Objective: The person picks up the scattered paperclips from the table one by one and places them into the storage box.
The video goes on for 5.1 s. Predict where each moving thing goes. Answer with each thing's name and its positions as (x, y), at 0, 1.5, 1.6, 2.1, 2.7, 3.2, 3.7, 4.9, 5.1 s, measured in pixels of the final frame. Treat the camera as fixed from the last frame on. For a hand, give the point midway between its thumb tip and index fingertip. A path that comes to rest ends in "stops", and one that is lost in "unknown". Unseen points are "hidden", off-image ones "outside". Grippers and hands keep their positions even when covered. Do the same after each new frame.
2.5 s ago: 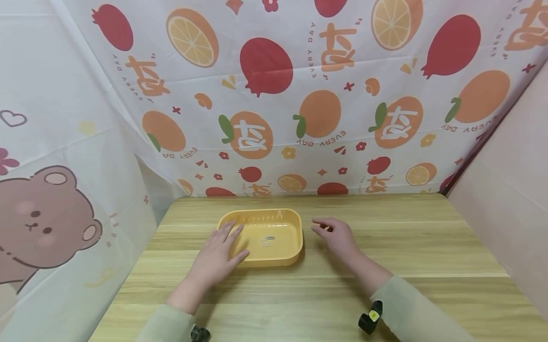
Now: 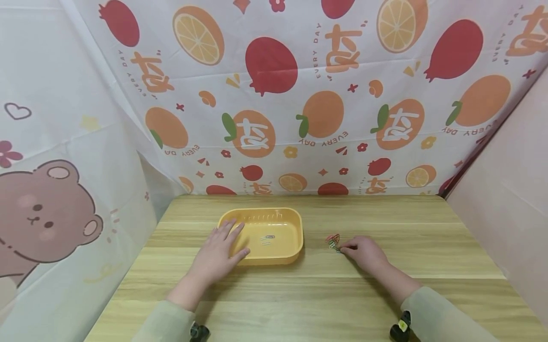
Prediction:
red paperclip: hidden (338, 232) (336, 230) (318, 223) (281, 223) (268, 225) (258, 233) (261, 240) (261, 241)
right hand: (327, 251) (326, 234) (324, 232) (303, 226) (268, 225) (255, 228) (245, 236) (247, 245) (247, 243)

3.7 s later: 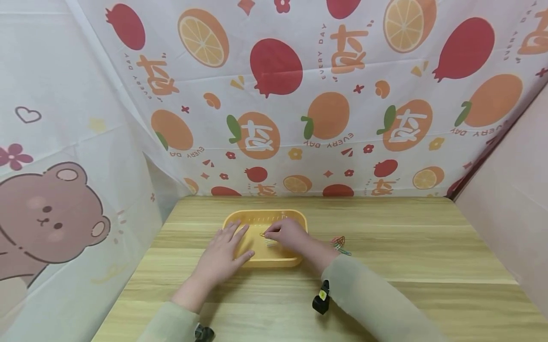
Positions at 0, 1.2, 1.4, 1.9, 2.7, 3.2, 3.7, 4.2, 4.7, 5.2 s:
right hand: (249, 238) (251, 246) (251, 245) (252, 236) (275, 225) (317, 234) (337, 240) (332, 246) (328, 250) (327, 253)

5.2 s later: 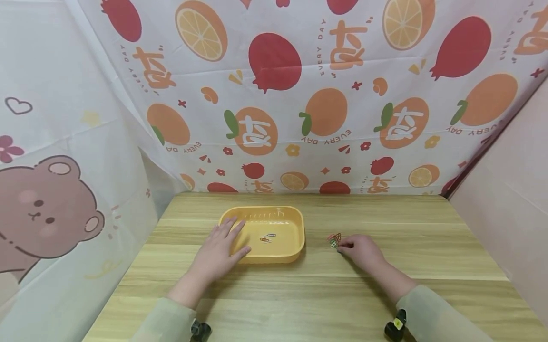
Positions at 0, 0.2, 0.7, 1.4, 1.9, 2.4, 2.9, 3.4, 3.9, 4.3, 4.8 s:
green paperclip: (338, 247) (338, 247) (338, 246) (338, 246) (339, 246) (339, 244) (339, 239) (336, 231) (313, 220) (289, 216) (272, 222)
right hand: (323, 250) (324, 250) (324, 250) (325, 250) (326, 249) (326, 245) (328, 241) (322, 232) (298, 221) (275, 218) (258, 223)

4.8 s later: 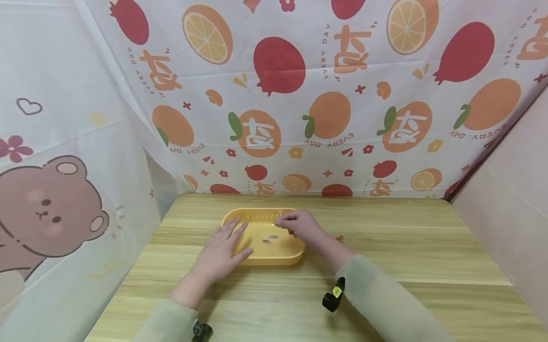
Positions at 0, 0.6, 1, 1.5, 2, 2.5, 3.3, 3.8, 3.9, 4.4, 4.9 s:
green paperclip: (275, 223) (268, 227) (272, 234) stops
right hand: (261, 225) (254, 230) (259, 234) (260, 233) (254, 228) (257, 221) (298, 225) (332, 237) (334, 238) (335, 243) (330, 250)

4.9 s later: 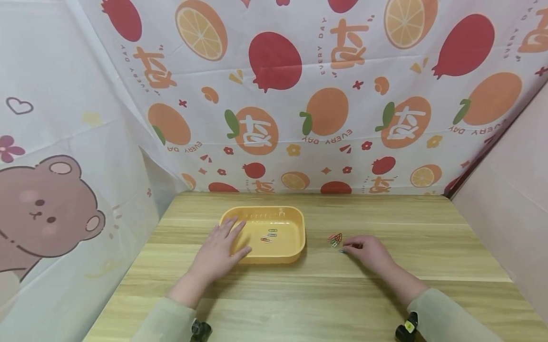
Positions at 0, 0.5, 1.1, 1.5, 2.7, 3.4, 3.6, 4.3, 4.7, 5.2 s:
blue paperclip: (342, 251) (343, 251) (343, 250) (343, 250) (341, 243) (329, 233) (322, 228) (287, 220) (270, 219) (262, 224)
right hand: (329, 248) (329, 251) (329, 253) (330, 253) (328, 245) (316, 236) (308, 231) (275, 221) (257, 220) (249, 227)

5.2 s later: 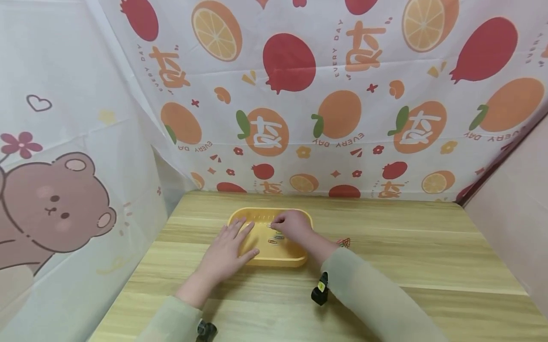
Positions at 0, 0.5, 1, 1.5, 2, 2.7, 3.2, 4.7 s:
right hand: (257, 228) (260, 234) (260, 234) (256, 229) (268, 221) (327, 231) (339, 236) (330, 245)

